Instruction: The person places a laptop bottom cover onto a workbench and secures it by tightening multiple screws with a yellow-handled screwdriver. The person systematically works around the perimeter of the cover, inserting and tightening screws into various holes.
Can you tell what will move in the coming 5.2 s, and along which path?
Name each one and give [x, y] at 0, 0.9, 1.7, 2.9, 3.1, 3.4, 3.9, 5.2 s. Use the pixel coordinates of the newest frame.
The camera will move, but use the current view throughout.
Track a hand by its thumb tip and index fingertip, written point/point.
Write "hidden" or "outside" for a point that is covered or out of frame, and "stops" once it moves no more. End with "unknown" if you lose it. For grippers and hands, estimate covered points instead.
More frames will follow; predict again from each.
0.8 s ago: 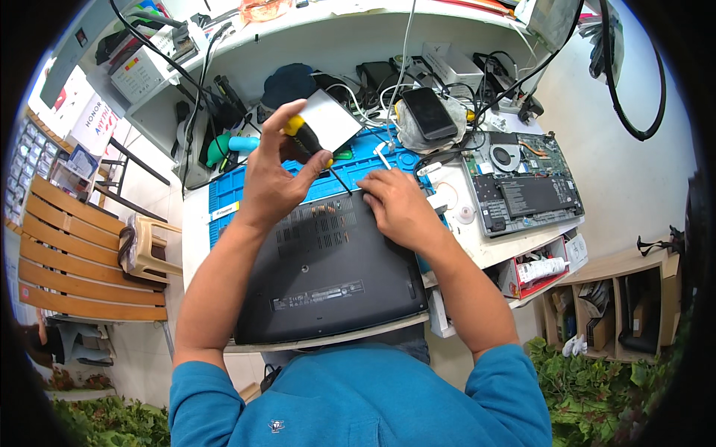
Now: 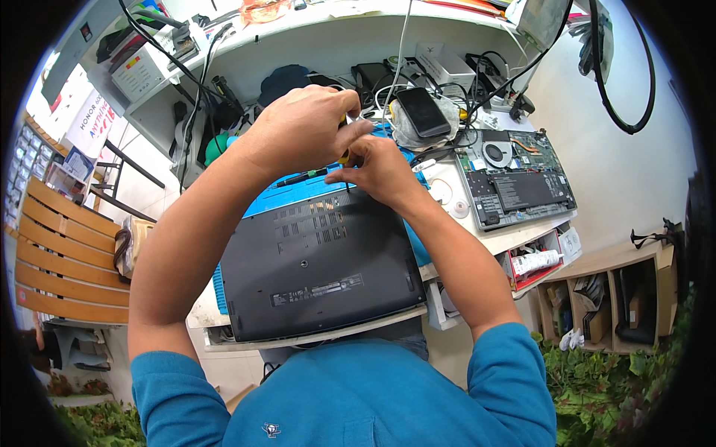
yellow and black screwdriver: [345, 145] [340, 149] [161, 166] [164, 164] [188, 170] [274, 202] [252, 268] [255, 303]
left hand: [345, 126]/[346, 114] [349, 132]/[355, 117] [169, 164]/[133, 145] [170, 159]/[138, 140] [192, 164]/[150, 134] [284, 204]/[224, 139] [265, 271]/[199, 209] [269, 308]/[205, 255]
right hand: [329, 180]/[345, 167] [392, 183]/[398, 183] [424, 296]/[429, 280] [426, 300]/[429, 281] [424, 301]/[421, 286] [408, 308]/[397, 296] [332, 327]/[318, 324] [327, 323]/[313, 326]

